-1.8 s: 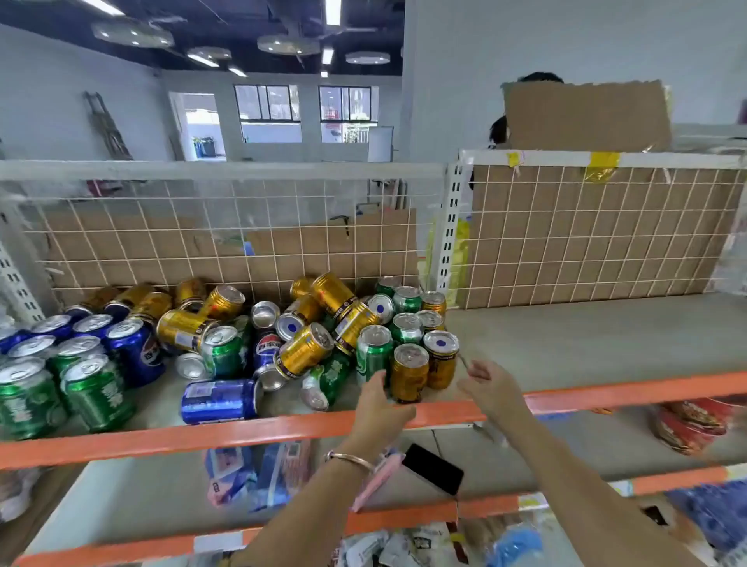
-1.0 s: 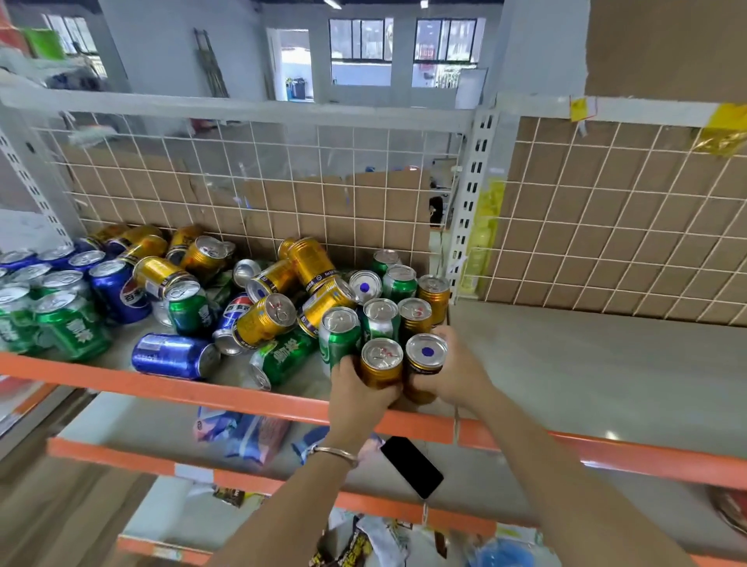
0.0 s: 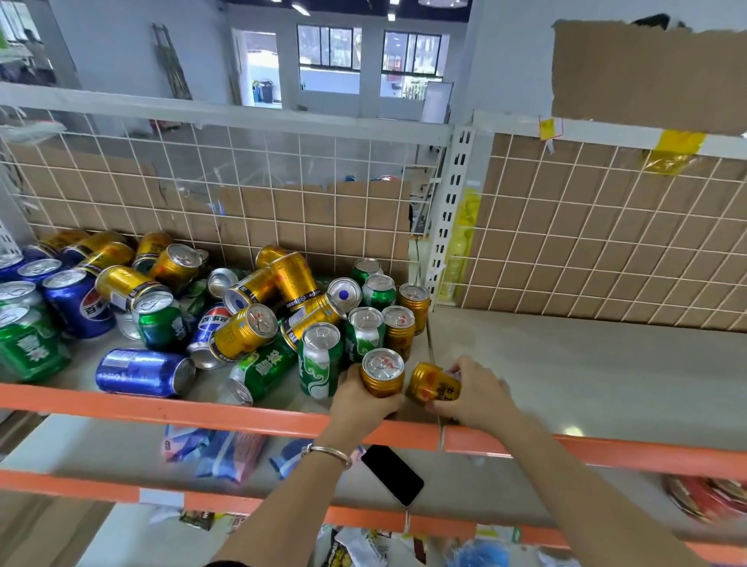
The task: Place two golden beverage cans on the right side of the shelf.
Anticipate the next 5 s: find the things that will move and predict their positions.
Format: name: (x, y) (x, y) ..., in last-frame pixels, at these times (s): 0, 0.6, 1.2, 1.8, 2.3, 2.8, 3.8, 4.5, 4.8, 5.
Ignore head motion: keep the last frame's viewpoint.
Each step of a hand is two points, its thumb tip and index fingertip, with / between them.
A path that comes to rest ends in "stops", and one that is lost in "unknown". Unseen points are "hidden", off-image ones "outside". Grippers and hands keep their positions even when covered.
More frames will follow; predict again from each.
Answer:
golden beverage can: (382, 373) (393, 375) (480, 360) outside outside outside outside outside stops
golden beverage can: (434, 385) (451, 378) (528, 367) outside outside outside outside stops
left hand: (403, 399)/(370, 368) (414, 402)/(388, 362) (491, 391)/(492, 347) outside outside outside outside outside outside outside
right hand: (426, 406)/(447, 375) (431, 387)/(453, 348) (515, 390)/(523, 347) outside outside outside outside outside outside outside

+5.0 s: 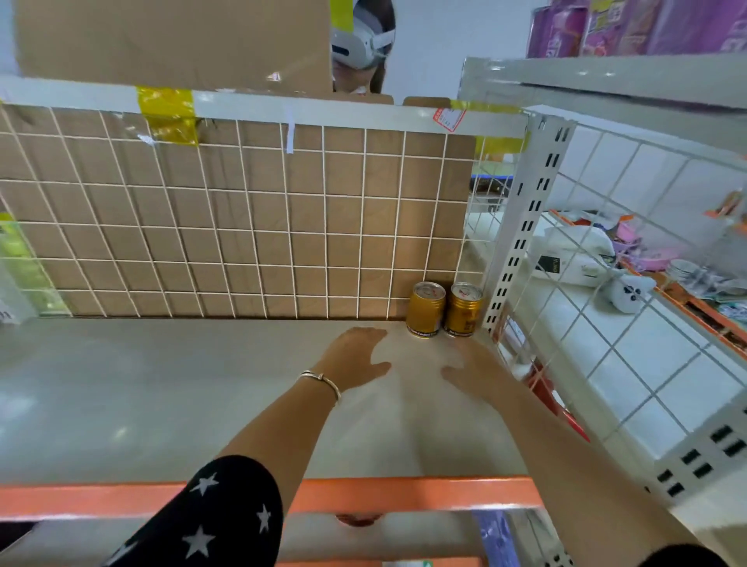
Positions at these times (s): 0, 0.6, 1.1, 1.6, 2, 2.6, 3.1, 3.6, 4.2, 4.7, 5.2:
golden beverage can: outside outside outside outside outside outside outside outside outside outside (129, 424)
golden beverage can: outside outside outside outside outside outside outside outside outside outside (151, 460)
left hand: (391, 362)/(384, 325) (208, 434)/(219, 374) outside outside outside outside outside outside outside outside (67, 494)/(96, 438)
right hand: (445, 367)/(447, 347) (295, 457)/(315, 400) outside/(63, 535) outside outside outside outside outside outside outside (76, 506)/(146, 427)

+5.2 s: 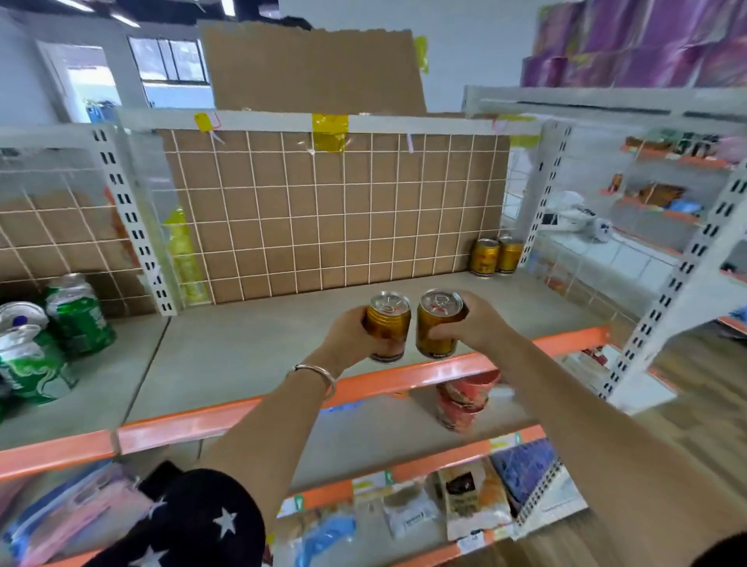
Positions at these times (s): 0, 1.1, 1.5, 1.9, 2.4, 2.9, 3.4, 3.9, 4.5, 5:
golden beverage can: (388, 325) (492, 276) (496, 265) (500, 271) stops
golden beverage can: (439, 323) (529, 265) (531, 256) (535, 259) (526, 268) stops
left hand: (401, 348)/(389, 326) (512, 284)/(498, 269) (525, 269)/(501, 258) (525, 277)/(497, 260) (522, 287)/(493, 270) (454, 319)/(444, 309) (409, 353)/(396, 343) (224, 408)/(208, 398) outside outside
right hand: (428, 340)/(434, 304) (520, 272)/(523, 252) (525, 264)/(524, 248) (531, 270)/(531, 250) (520, 281)/(522, 262) (499, 311)/(500, 300) (456, 346)/(447, 329) (306, 401)/(294, 377) outside outside

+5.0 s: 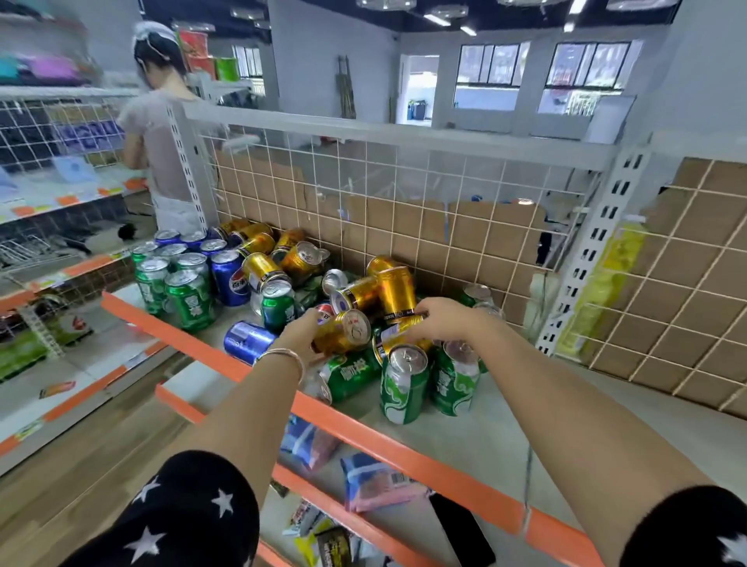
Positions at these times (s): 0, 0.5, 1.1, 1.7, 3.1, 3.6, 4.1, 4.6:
golden beverage can: (342, 332) (346, 330) (348, 327) (366, 282) outside outside outside outside
golden beverage can: (403, 334) (406, 339) (381, 344) (426, 288) outside outside outside outside
left hand: (326, 314)/(325, 329) (345, 350)/(345, 317) (347, 344)/(346, 317) (386, 299)/(370, 278) outside outside outside outside
right hand: (401, 336)/(412, 326) (388, 345)/(379, 317) (379, 359)/(383, 333) (410, 277)/(429, 263) outside outside outside outside

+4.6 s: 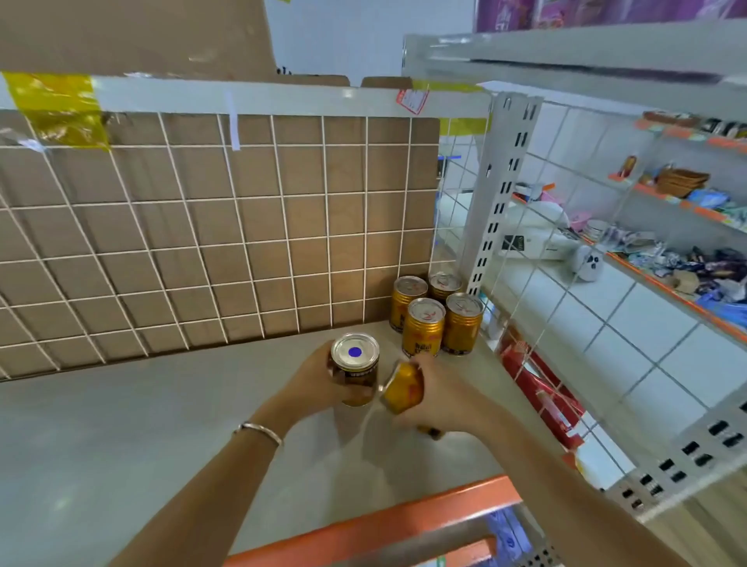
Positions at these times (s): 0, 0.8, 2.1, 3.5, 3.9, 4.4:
golden beverage can: (354, 366) (433, 354) (432, 389) (444, 356) stops
golden beverage can: (407, 390) (475, 346) (486, 341) stops
left hand: (374, 401)/(362, 350) (454, 382)/(422, 334) (440, 411)/(422, 345) (456, 396)/(430, 363) (394, 484)/(401, 469) outside
right hand: (391, 421)/(403, 369) (449, 377)/(475, 335) (438, 407)/(409, 356) (481, 386)/(493, 336) (462, 436)/(464, 400) outside

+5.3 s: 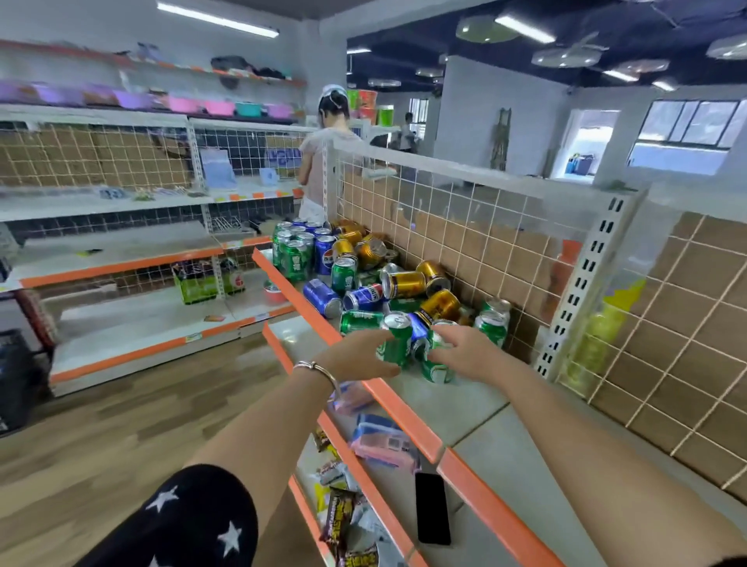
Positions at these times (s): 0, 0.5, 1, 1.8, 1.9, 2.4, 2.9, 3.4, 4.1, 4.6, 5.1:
golden beverage can: (404, 284) (404, 284) (411, 279) (414, 274) (419, 270) (482, 299) (716, 564) outside outside hidden hidden
golden beverage can: (439, 306) (436, 305) (434, 304) (435, 281) (442, 277) (516, 325) outside outside hidden hidden hidden
left hand: (398, 368)/(395, 334) (379, 297)/(378, 289) (407, 287)/(404, 273) (417, 268)/(419, 278) (421, 264)/(424, 271) (485, 278)/(497, 295) (721, 541)/outside unknown
right hand: (427, 354)/(430, 328) (408, 294)/(416, 293) (424, 296)/(441, 307) (421, 280)/(435, 279) (431, 276)/(442, 275) (523, 296)/(521, 300) outside outside unknown

